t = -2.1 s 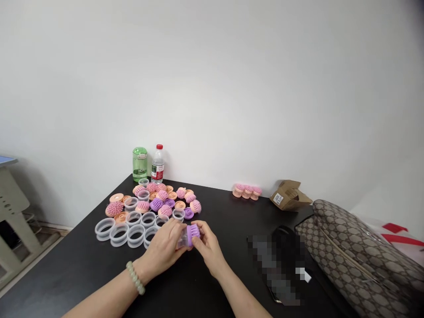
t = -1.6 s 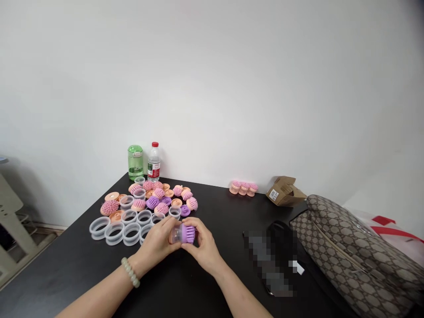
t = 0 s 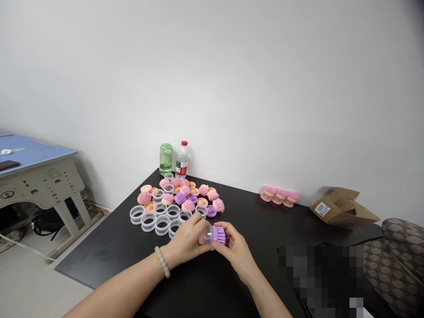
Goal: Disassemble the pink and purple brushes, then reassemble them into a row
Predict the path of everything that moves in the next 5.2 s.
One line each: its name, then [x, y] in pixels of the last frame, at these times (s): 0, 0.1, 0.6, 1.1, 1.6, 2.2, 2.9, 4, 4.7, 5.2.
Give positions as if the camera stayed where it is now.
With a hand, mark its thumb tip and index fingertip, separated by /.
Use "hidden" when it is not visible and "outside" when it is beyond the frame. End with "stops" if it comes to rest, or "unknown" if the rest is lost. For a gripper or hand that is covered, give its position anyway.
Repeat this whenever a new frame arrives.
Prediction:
purple brush head: [219, 234] [219, 236] [228, 236] [224, 226] [212, 218] stops
clear plastic brush body: [208, 236] [208, 236] [210, 239] [203, 217] [208, 230] [208, 232] [208, 232] [208, 231] [205, 227] [205, 227]
orange brush cap: [201, 238] [201, 239] [200, 238] [203, 226] [216, 236] [214, 240] [218, 239] [224, 227] stops
pink brush head: [269, 190] [269, 190] [269, 190] [269, 190] [269, 190] [269, 190] [269, 190] [269, 190] [269, 190] [261, 198]
left hand: [214, 245]/[211, 232] [215, 247]/[212, 232] [213, 245]/[213, 229] [202, 218]/[207, 205] [214, 248]/[209, 222] [211, 235]/[200, 228] [210, 228]/[201, 232] [202, 230]/[212, 227] [222, 261]/[226, 257] [222, 255]/[225, 255]
right hand: [211, 241]/[213, 226] [211, 244]/[215, 226] [221, 244]/[224, 226] [220, 230]/[226, 220] [217, 240]/[214, 225] [211, 244]/[212, 230] [211, 246]/[216, 230] [223, 228]/[224, 223] [262, 201]/[266, 192] [262, 193]/[267, 190]

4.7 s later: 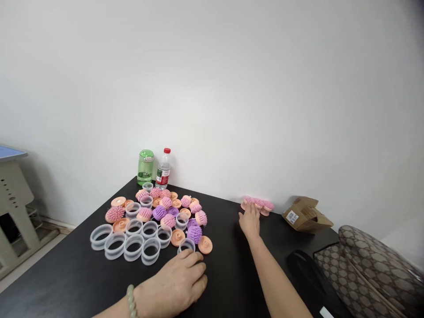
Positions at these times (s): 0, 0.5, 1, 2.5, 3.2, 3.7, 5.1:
clear plastic brush body: [186, 247] [186, 247] hidden hidden hidden [190, 262] [187, 246]
pink brush head: [248, 201] [241, 210] [234, 219] [206, 263] [203, 265] [221, 263] hidden
clear plastic brush body: hidden hidden [230, 216] [195, 264] [190, 267] [188, 269] [190, 264]
orange brush cap: [244, 206] [240, 202] [227, 214] hidden hidden [180, 285] [203, 273]
left hand: [204, 289]/[208, 283] [204, 282]/[207, 280] [199, 278]/[205, 273] [192, 257]/[193, 253] [196, 266]/[193, 257] [195, 290]/[194, 245] [200, 282]/[192, 252]
right hand: [242, 212]/[246, 202] [242, 203]/[247, 200] [233, 216]/[235, 215] [191, 272]/[198, 239] [193, 272]/[194, 248] [211, 267]/[213, 246] [196, 265]/[194, 248]

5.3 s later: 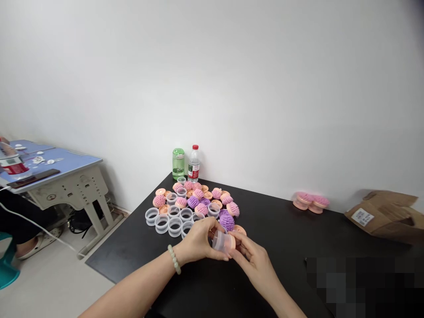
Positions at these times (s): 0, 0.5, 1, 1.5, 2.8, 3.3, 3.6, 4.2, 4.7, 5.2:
clear plastic brush body: [221, 243] [221, 243] [216, 236] [211, 251] [187, 229] stops
orange brush cap: [231, 245] [230, 246] [235, 249] [231, 268] hidden hidden hidden [223, 261] stops
pink brush head: [305, 197] [305, 197] [305, 197] [305, 197] [305, 197] [286, 209] [272, 217] [234, 240] [236, 242] [235, 244]
clear plastic brush body: [303, 201] [303, 201] [303, 201] [303, 201] hidden hidden hidden [219, 238] [222, 240] [220, 242]
left hand: [231, 264]/[222, 235] [227, 264]/[219, 233] [218, 222]/[216, 233] [221, 268]/[221, 241] [238, 264]/[232, 267] [233, 247]/[227, 259] [232, 259]/[229, 262] [231, 252]/[229, 232] [230, 249]/[225, 240] [232, 249]/[225, 238]
right hand: [230, 248]/[226, 235] [226, 253]/[229, 237] [240, 250]/[234, 244] [235, 275]/[236, 275] [284, 196]/[292, 190] [294, 202]/[300, 198] [289, 205]/[294, 203] [231, 234]/[226, 230] [227, 250]/[227, 238] [230, 249]/[227, 235]

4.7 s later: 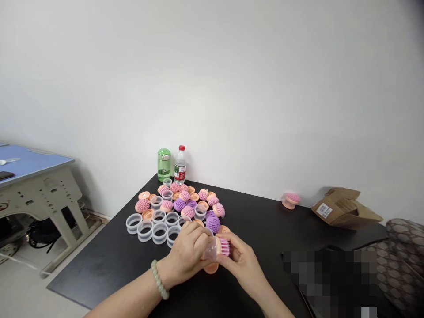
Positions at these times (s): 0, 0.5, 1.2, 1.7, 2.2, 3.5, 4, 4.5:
pink brush head: [223, 246] [222, 249] [223, 251] [225, 267] [257, 234] [240, 240] stops
clear plastic brush body: [210, 249] [209, 250] [210, 251] [208, 258] [205, 264] [212, 252] stops
orange brush cap: hidden hidden hidden [200, 254] [206, 279] [219, 261] [221, 254] [218, 258]
left hand: [217, 253]/[212, 244] [218, 254]/[211, 243] [216, 253]/[214, 245] [217, 277]/[212, 243] [205, 293]/[221, 265] [224, 282]/[215, 246] [224, 284]/[207, 243] [218, 267]/[204, 241]
right hand: [214, 255]/[214, 241] [217, 254]/[213, 239] [214, 259]/[211, 239] [219, 269]/[213, 254] [247, 236]/[249, 225] [240, 238]/[240, 225] [216, 259]/[212, 243] [217, 273]/[217, 243]

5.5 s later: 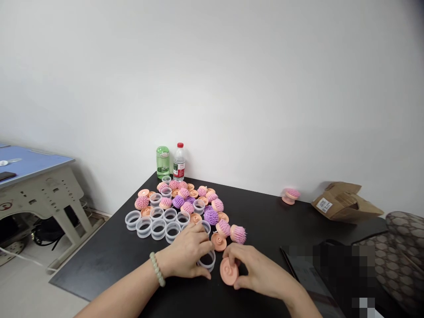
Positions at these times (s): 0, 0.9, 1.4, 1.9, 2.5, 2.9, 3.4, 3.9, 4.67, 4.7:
clear plastic brush body: [206, 260] [200, 250] stops
orange brush cap: [229, 270] [218, 254] stops
pink brush head: [291, 193] [291, 193] [288, 190] [268, 195] [214, 246] [220, 246] [218, 247] [219, 245] [220, 248] [220, 248]
clear plastic brush body: [290, 198] [290, 198] [276, 199] [265, 200] [200, 248] [206, 247] stops
orange brush cap: [288, 201] [288, 201] [274, 202] [263, 203] hidden hidden hidden hidden hidden hidden
left hand: [217, 283]/[212, 251] [236, 305]/[242, 300] [226, 271]/[234, 266] unknown
right hand: [238, 279]/[235, 271] [260, 199]/[264, 192] [283, 196]/[291, 189] [264, 197]/[269, 192] [207, 253]/[211, 232] [212, 251]/[212, 235] [211, 257]/[213, 230] [213, 254]/[213, 231] [212, 258]/[213, 236] [213, 258]/[213, 236]

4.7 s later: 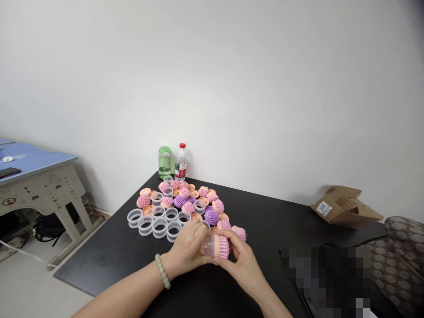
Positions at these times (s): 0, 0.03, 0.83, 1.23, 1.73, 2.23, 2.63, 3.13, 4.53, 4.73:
pink brush head: [222, 246] [222, 247] [222, 257] [224, 251] [243, 242] [235, 249] [235, 255] stops
clear plastic brush body: [209, 246] [209, 246] [207, 253] [210, 247] [203, 228] [206, 233] [211, 247] [213, 247] [210, 250] [209, 248]
orange brush cap: hidden hidden [199, 249] [201, 246] [195, 233] [214, 239] [222, 247] [227, 252] [234, 245] [232, 248]
left hand: [224, 260]/[210, 241] [224, 260]/[210, 241] [218, 259]/[213, 253] [218, 262]/[213, 243] [204, 227]/[207, 220] [213, 247]/[212, 222] [219, 268]/[221, 242] [219, 261]/[208, 240] [210, 254]/[220, 243] [213, 262]/[218, 243]
right hand: [213, 256]/[214, 235] [213, 257]/[214, 235] [221, 270]/[216, 254] [213, 264]/[214, 237] [237, 251]/[234, 234] [240, 252]/[233, 235] [220, 255]/[214, 232] [220, 259]/[222, 241] [237, 254]/[229, 239] [234, 252]/[229, 238]

